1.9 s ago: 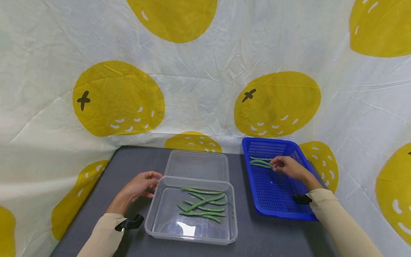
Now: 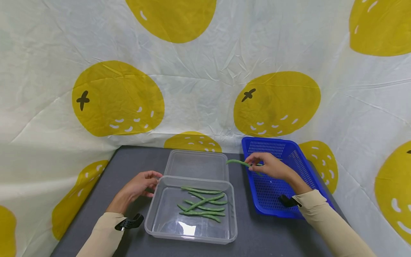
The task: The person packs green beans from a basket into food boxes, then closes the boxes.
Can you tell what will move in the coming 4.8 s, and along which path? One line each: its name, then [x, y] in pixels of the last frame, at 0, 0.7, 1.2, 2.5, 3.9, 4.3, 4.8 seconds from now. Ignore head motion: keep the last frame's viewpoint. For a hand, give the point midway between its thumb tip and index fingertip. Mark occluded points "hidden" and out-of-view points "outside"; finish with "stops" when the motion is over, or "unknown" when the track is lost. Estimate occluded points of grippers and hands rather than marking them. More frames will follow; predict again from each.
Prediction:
green bean: [244, 164] [234, 169] [225, 172] [200, 200] stops
right hand: [252, 168] [242, 172] [234, 175] [227, 178] [259, 160] [263, 160] [267, 162]

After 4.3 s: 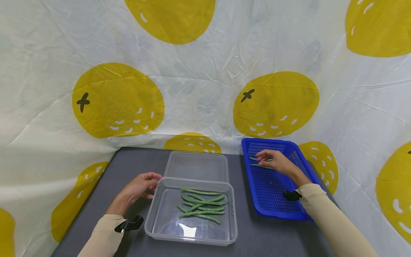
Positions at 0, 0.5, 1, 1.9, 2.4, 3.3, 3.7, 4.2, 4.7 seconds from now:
green bean: [263, 166] [263, 166] [263, 166] [270, 178] [270, 179] [266, 169] [264, 170] [258, 171] [246, 172]
right hand: [263, 161] [267, 162] [267, 166] [276, 175] [277, 180] [273, 174] [270, 173] [263, 174] [249, 174]

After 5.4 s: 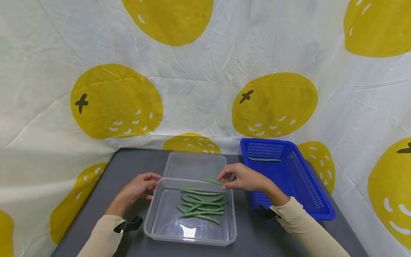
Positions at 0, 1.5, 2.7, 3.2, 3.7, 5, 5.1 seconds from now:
green bean: [221, 183] [211, 207] stops
green bean: [265, 160] [265, 160] [265, 160] [265, 161] [268, 165] [268, 172] [268, 171]
right hand: [224, 187] [256, 160] [265, 161] [268, 163] [273, 166] [273, 171] [272, 170]

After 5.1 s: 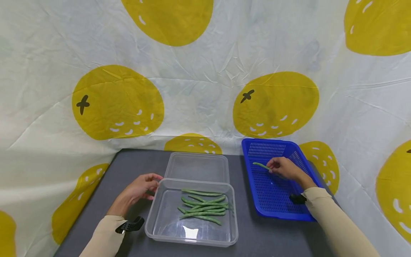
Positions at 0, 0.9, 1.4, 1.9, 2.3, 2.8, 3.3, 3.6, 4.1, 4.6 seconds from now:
green bean: [268, 168] [265, 167] [258, 169] [247, 174] [237, 180] [221, 187] [211, 198] [212, 204] stops
left hand: [164, 183] [163, 183] [163, 183] [164, 183] [164, 183] [164, 182] [164, 183] [164, 183] [166, 177] [169, 164]
right hand: [274, 170] [269, 169] [262, 172] [252, 177] [242, 182] [226, 191] [216, 197] [218, 185] [225, 162] [232, 161]

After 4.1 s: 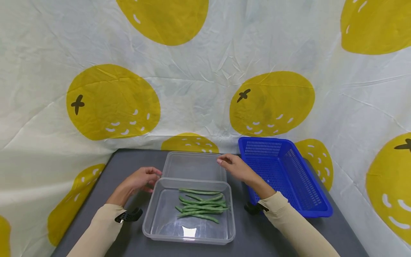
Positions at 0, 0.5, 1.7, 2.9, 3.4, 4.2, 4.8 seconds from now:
translucent plastic lid: [194, 168] [195, 168] [194, 163] [193, 154] [193, 162] [195, 180] [193, 192]
left hand: [163, 177] [166, 164] [161, 159] [159, 152] [159, 159] [162, 167] [162, 171]
right hand: [222, 161] [229, 159] [230, 161] [235, 153] [235, 160] [236, 161] [231, 172]

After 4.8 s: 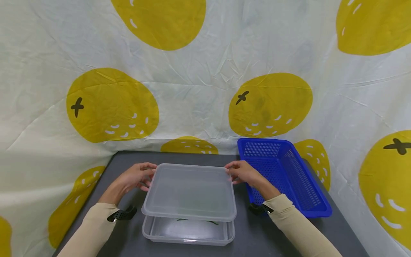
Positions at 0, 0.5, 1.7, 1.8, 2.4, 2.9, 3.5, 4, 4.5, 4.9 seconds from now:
translucent plastic lid: [191, 191] [190, 205] [191, 209] stops
left hand: [160, 170] [159, 182] [161, 185] [160, 189] [159, 194] [187, 197] [187, 202] [187, 205] [195, 211] [191, 211]
right hand: [230, 170] [228, 182] [229, 188] [229, 191] [228, 193] [210, 200] [209, 202] [208, 203] [200, 206] [201, 208]

